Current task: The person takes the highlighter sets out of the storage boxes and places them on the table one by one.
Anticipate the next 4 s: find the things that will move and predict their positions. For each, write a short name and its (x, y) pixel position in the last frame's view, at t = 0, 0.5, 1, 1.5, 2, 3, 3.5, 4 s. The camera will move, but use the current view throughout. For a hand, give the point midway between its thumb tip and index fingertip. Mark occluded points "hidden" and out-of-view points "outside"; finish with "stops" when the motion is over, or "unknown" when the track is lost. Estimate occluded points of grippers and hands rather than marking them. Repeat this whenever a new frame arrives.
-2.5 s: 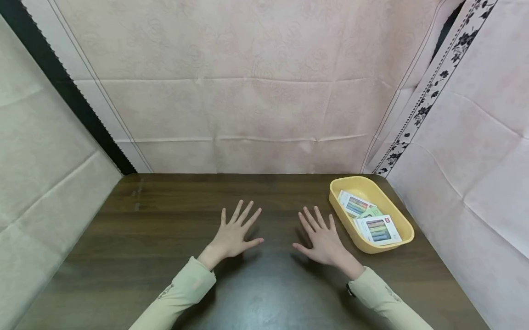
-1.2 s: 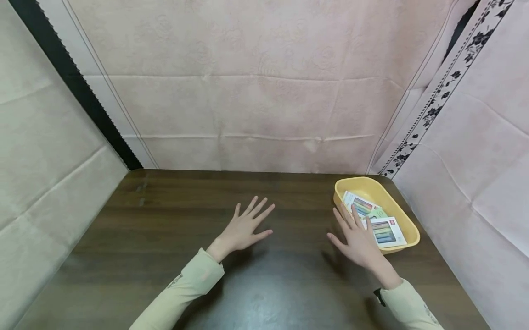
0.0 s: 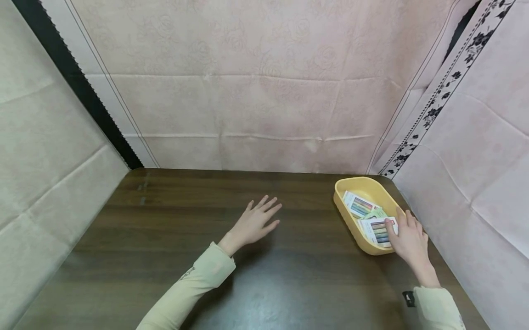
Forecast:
left hand: (279, 213) (291, 209) (307, 203) (318, 205) (332, 210) (361, 223) (374, 224) (372, 224)

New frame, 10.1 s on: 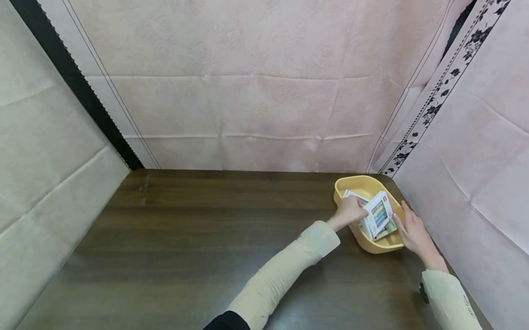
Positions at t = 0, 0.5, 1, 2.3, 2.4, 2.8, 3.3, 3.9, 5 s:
white highlighter box: (378, 215) (375, 213) (365, 213) (329, 202) (327, 202) (319, 206) (313, 212) (311, 215) (309, 216)
left hand: (361, 215) (358, 214) (348, 214) (316, 206) (314, 207) (306, 211) (301, 215) (295, 217) (292, 214)

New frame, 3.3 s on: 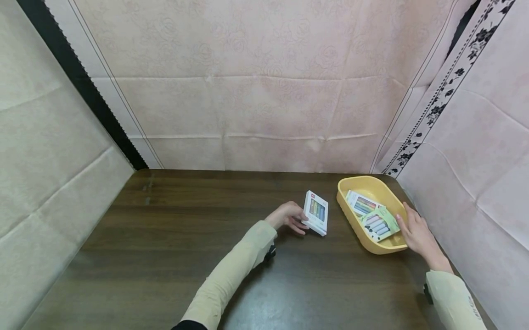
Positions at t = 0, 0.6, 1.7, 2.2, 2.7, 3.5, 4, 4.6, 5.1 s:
left hand: (304, 216) (298, 217) (295, 214) (296, 215) (297, 219) (298, 220) (298, 219) (305, 211) (318, 207)

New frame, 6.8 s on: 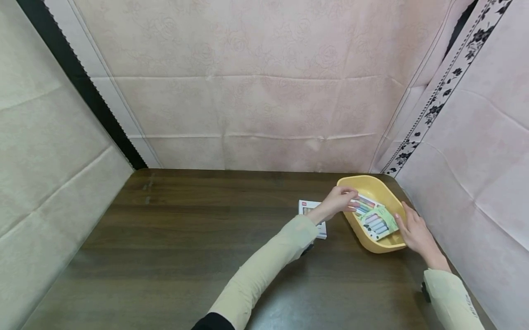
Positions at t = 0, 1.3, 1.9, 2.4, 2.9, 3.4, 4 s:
left hand: (356, 193) (364, 201) (371, 203) (371, 210) (367, 213) (369, 218) (370, 220)

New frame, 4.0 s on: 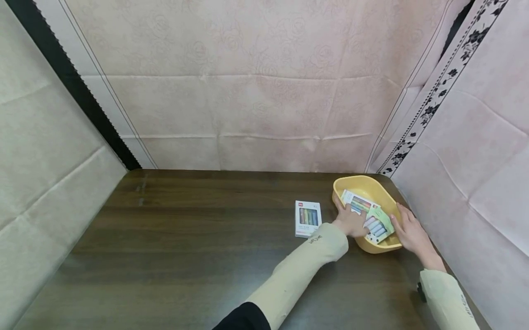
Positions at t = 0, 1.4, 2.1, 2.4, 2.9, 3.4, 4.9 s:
green highlighter box: (379, 225) (382, 226) (383, 228) (382, 226) (380, 223) (375, 221) (357, 215)
left hand: (367, 221) (371, 225) (373, 218) (370, 214) (368, 208) (365, 204) (342, 203)

